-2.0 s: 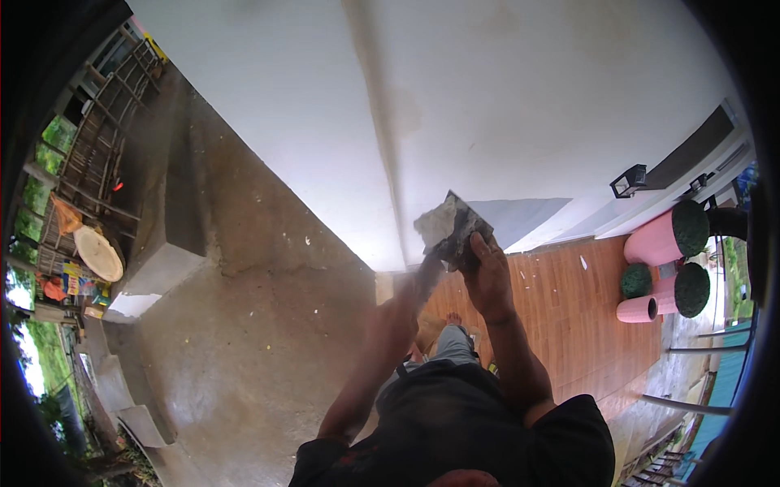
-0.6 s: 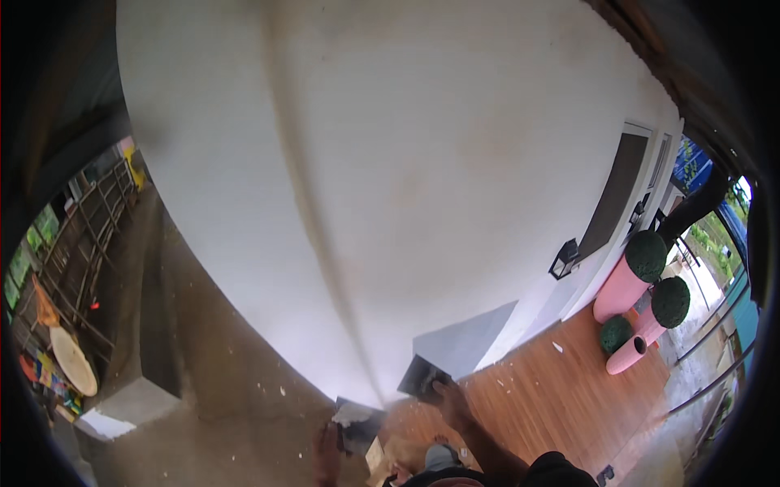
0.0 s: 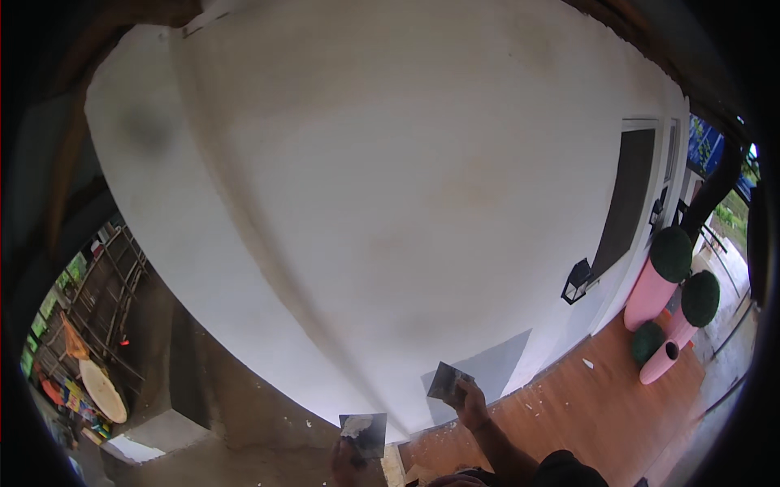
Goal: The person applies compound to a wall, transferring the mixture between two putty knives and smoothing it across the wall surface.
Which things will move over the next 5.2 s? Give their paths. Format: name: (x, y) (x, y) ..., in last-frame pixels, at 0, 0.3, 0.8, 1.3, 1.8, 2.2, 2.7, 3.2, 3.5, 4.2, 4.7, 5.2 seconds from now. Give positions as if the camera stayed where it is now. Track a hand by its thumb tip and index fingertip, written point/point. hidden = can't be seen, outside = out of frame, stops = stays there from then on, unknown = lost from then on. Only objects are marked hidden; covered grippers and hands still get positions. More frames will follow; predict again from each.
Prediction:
wide metal putty knife with a lump of compound: (362, 436) (372, 427) (389, 427) (394, 431) (385, 417) (373, 418) (394, 403) (448, 370) (449, 373) (407, 393) (385, 409) (396, 399)
metal putty knife with dark grip: (448, 385) (458, 376) (472, 387) (546, 437) (492, 367) (476, 172) (511, 261) (477, 367) (473, 376) (557, 236) (544, 176) (534, 178)
left hand: (343, 439)/(354, 431) (360, 438)/(364, 432) (378, 438)/(381, 432) (380, 456)/(379, 448) (374, 434)/(374, 424) (362, 429)/(362, 419) (385, 419)/(386, 411) (435, 377)/(441, 374) (438, 381)/(444, 379) (395, 400)/(405, 398) (369, 417)/(378, 414) (379, 407)/(387, 404)
right hand: (460, 381)/(455, 374) (469, 376)/(465, 368) (483, 385)/(480, 380) (536, 436)/(537, 435) (501, 366)/(498, 357) (487, 172)/(483, 161) (525, 262)/(517, 255) (488, 370)/(480, 359) (482, 377)/(473, 370) (561, 243)/(562, 237) (542, 195)/(542, 174) (549, 198)/(543, 178)

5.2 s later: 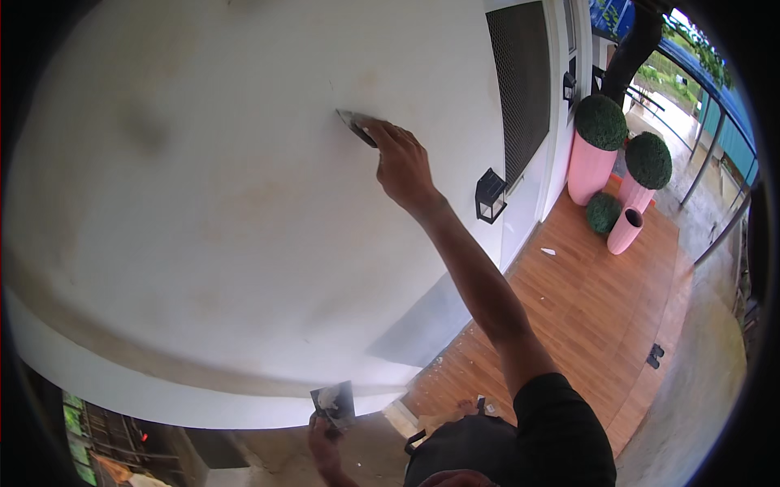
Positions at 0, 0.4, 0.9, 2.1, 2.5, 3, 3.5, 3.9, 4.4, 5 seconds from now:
wide metal putty knife with a lump of compound: (334, 405) (336, 400) (338, 399) (345, 393) (345, 245) (364, 210) (372, 219) stops
metal putty knife with dark grip: (357, 125) (375, 127) (379, 131) (372, 47) (406, 39) (478, 145) (401, 41) (426, 62) (448, 50) (423, 82)
left hand: (321, 420)/(328, 413) (321, 414)/(330, 407) (324, 408)/(334, 404) (330, 399)/(342, 397) (311, 251)/(326, 253) (349, 189)/(355, 200) (352, 206)/(358, 209) (347, 211)/(356, 208) (356, 200)/(357, 208) (355, 199)/(358, 212)
right hand: (389, 140)/(370, 120) (394, 138)/(376, 117) (402, 141)/(386, 114) (397, 80)/(383, 54) (426, 71)/(408, 44) (482, 153)/(478, 141) (433, 65)/(417, 42) (443, 93)/(427, 65) (452, 68)/(450, 52) (441, 102)/(429, 77)

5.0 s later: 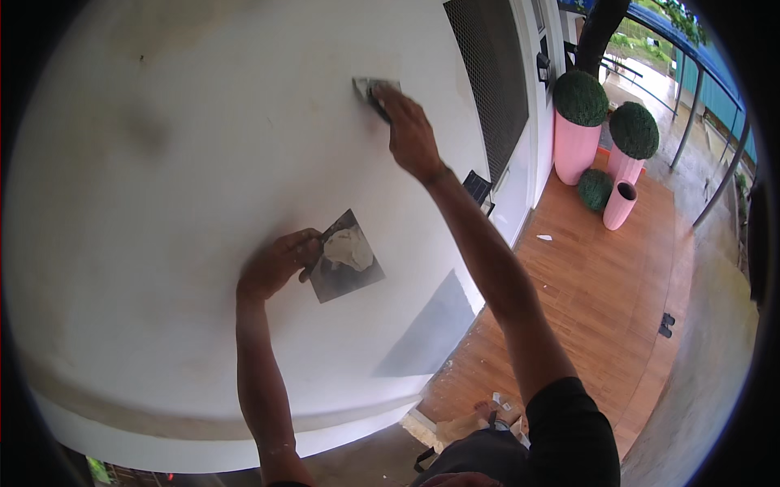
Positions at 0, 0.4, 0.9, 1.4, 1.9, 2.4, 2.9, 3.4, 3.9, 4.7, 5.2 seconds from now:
wide metal putty knife with a lump of compound: (342, 256) (344, 255) (351, 251) (331, 338) (305, 363) (327, 303) (327, 311) (332, 315) (332, 314) (319, 314) (372, 389)
metal putty knife with dark grip: (375, 95) (415, 60) (433, 71) (265, 64) (279, 48) (239, 55) (252, 39) (246, 67) (254, 38) (306, 181) (273, 146)
left hand: (320, 241)/(327, 252) (320, 241)/(328, 246) (327, 236)/(335, 245) (309, 324)/(318, 331) (280, 351)/(289, 358) (305, 296)/(315, 302) (308, 301)/(318, 301) (309, 306)/(319, 305) (311, 306)/(321, 305) (304, 311)/(315, 306) (360, 397)/(365, 396)
right hand: (400, 114)/(381, 88) (412, 68)/(417, 66) (429, 80)/(429, 74) (283, 83)/(261, 66) (302, 66)/(291, 42) (283, 76)/(251, 53) (282, 72)/(260, 41) (286, 83)/(243, 63) (281, 73)/(258, 38) (356, 191)/(321, 171) (535, 358)/(530, 357)

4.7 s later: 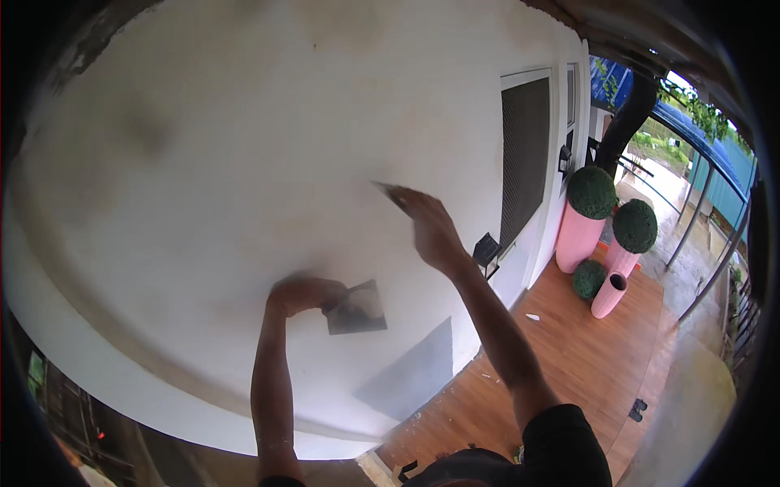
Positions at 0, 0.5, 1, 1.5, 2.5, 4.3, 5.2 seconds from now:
wide metal putty knife with a lump of compound: (353, 308) (369, 396) (377, 393) (345, 427) (373, 415) (372, 432) (351, 428)
metal putty knife with dark grip: (391, 192) (383, 156) (374, 116) (323, 97) (339, 45) (377, 65) (524, 443)
left hand: (342, 301)/(351, 300) (356, 400)/(360, 401) (359, 401)/(367, 400) (331, 430)/(342, 429) (356, 416)/(365, 414) (363, 443)/(367, 442) (336, 433)/(345, 430)
right hand: (426, 213)/(406, 189) (516, 407)/(511, 406) (403, 154)/(388, 126) (359, 97)/(334, 79) (365, 66)/(338, 46) (400, 80)/(376, 52) (527, 412)/(524, 412)

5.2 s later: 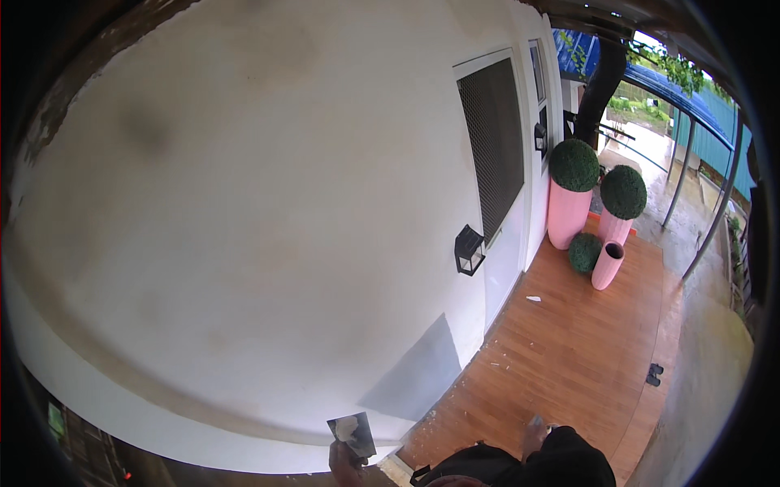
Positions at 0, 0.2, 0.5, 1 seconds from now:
wide metal putty knife with a lump of compound: (352, 437) (358, 428) (369, 425) (359, 455)
metal putty knife with dark grip: (535, 427) (537, 436) (492, 397) (488, 416)
left hand: (338, 444)/(347, 440) (344, 434)/(354, 430) (353, 430)/(363, 426) (347, 468)/(353, 462)
right hand: (533, 396)/(530, 396) (542, 418)/(540, 418) (496, 392)/(494, 391) (493, 405)/(488, 412)

